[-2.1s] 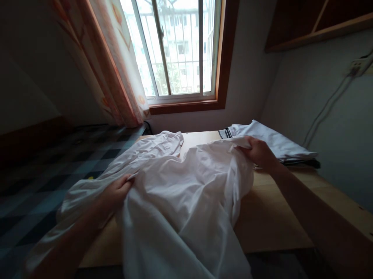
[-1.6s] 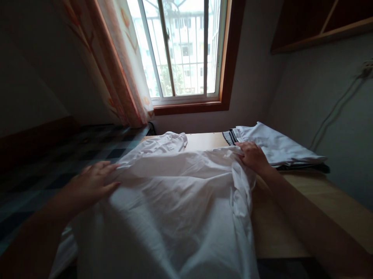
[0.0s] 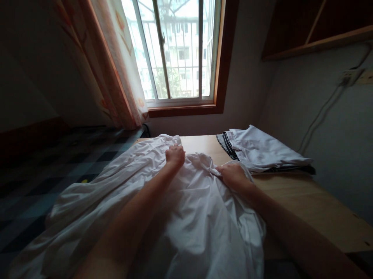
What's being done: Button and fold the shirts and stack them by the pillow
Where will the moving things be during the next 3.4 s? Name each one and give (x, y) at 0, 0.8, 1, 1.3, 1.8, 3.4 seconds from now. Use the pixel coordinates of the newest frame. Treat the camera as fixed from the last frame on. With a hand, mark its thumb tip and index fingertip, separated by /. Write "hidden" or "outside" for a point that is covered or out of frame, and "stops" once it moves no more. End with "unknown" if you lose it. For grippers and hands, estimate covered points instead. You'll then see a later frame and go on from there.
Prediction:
white button-up shirt: (192, 213) (191, 220) (192, 219) (193, 220) (191, 221) (190, 222)
left hand: (186, 152)/(183, 152) (185, 173)/(179, 177) (179, 174)/(174, 176) (174, 185)/(173, 185) (169, 161)/(164, 165) unknown
right hand: (220, 173)/(220, 175) (208, 181)/(199, 179) (209, 177)/(206, 180) (206, 178)/(197, 169) (206, 182)/(201, 180) (197, 186)/(191, 186)

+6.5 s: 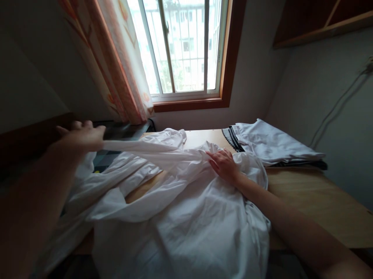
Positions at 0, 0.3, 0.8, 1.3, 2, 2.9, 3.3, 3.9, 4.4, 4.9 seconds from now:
white button-up shirt: (195, 211) (196, 210) (198, 210) (207, 208) (206, 207) stops
left hand: (107, 140)/(105, 129) (176, 174)/(169, 181) (147, 215)/(159, 207) outside unknown
right hand: (210, 159)/(206, 152) (210, 162)/(205, 156) (211, 163)/(210, 165) (213, 163)/(211, 165) (207, 163)/(203, 164) (204, 172)/(196, 169) (206, 167)/(205, 168) (201, 167)/(204, 166) (205, 162)/(206, 165) (212, 156)/(212, 159)

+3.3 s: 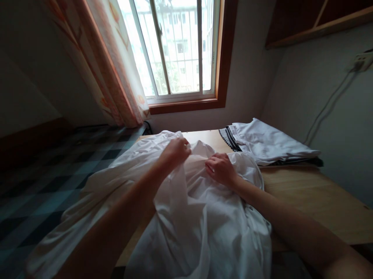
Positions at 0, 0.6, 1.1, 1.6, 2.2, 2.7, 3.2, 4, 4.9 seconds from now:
left hand: (180, 146)/(183, 144) (205, 195)/(204, 196) (173, 162)/(167, 166) (160, 142)/(158, 147) (190, 156)/(190, 153) (189, 159)/(184, 157) (183, 158)/(182, 157) (186, 154)/(183, 155) (175, 162)/(174, 162)
right hand: (205, 170)/(203, 171) (200, 170)/(202, 168) (204, 165)/(205, 167) (210, 158)/(211, 161) (201, 169)/(200, 171) (213, 162)/(218, 159) (220, 157)/(219, 157) (225, 153)/(225, 150) (229, 168)/(229, 163)

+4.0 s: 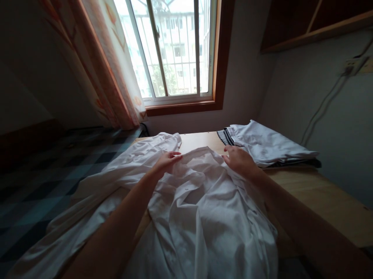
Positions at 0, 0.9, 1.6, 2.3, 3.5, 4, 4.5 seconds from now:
white button-up shirt: (205, 212) (205, 213) (205, 213) (206, 217) (207, 218) stops
left hand: (185, 156)/(182, 158) (173, 165)/(172, 166) (171, 166)/(167, 170) (173, 170)/(167, 173) (184, 173)/(185, 172) (193, 173)/(195, 165) (198, 173)/(198, 169)
right hand: (224, 156)/(224, 153) (228, 170)/(228, 165) (229, 160)/(232, 162) (232, 163)/(236, 165) (215, 171)/(212, 171) (217, 164)/(214, 165) (202, 173)/(204, 173)

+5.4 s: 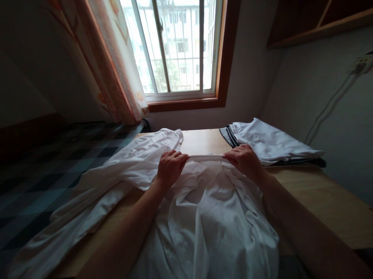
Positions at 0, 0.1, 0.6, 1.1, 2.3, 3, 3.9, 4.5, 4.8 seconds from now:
white button-up shirt: (207, 212) (207, 212) (208, 210) (207, 210) (204, 209) (205, 207) (204, 202) stops
left hand: (188, 158)/(187, 159) (187, 157)/(186, 159) (183, 156)/(182, 157) (187, 160)/(186, 161) (172, 158)/(166, 163) (196, 163)/(195, 175) (185, 150)/(186, 152) (186, 138)/(182, 142) (184, 135)/(178, 141)
right hand: (224, 157)/(224, 158) (228, 154)/(229, 157) (242, 148)/(238, 147) (207, 159)/(201, 153) (203, 145)/(209, 149) (211, 138)/(214, 142) (211, 138)/(210, 139) (203, 145)/(203, 150) (208, 146)/(207, 150)

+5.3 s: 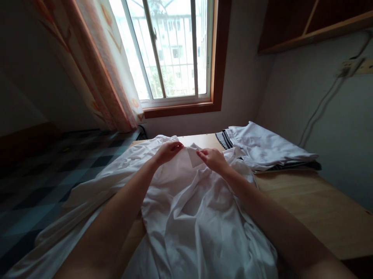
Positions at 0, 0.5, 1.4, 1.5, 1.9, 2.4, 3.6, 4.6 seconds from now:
white button-up shirt: (202, 212) (202, 215) (202, 215) (202, 216) (203, 214) (203, 211) (209, 222) (211, 222)
left hand: (183, 147)/(183, 150) (180, 153)/(181, 154) (186, 152)/(186, 154) (191, 151)/(189, 152) (191, 146)/(186, 150) (188, 141)/(184, 141) (193, 184)/(186, 172) (194, 177)/(193, 167)
right hand: (196, 152)/(199, 157) (195, 154)/(197, 160) (196, 149)/(195, 153) (196, 149)/(194, 152) (195, 150)/(195, 151) (206, 151)/(203, 149) (210, 192)/(200, 182) (232, 159)/(238, 165)

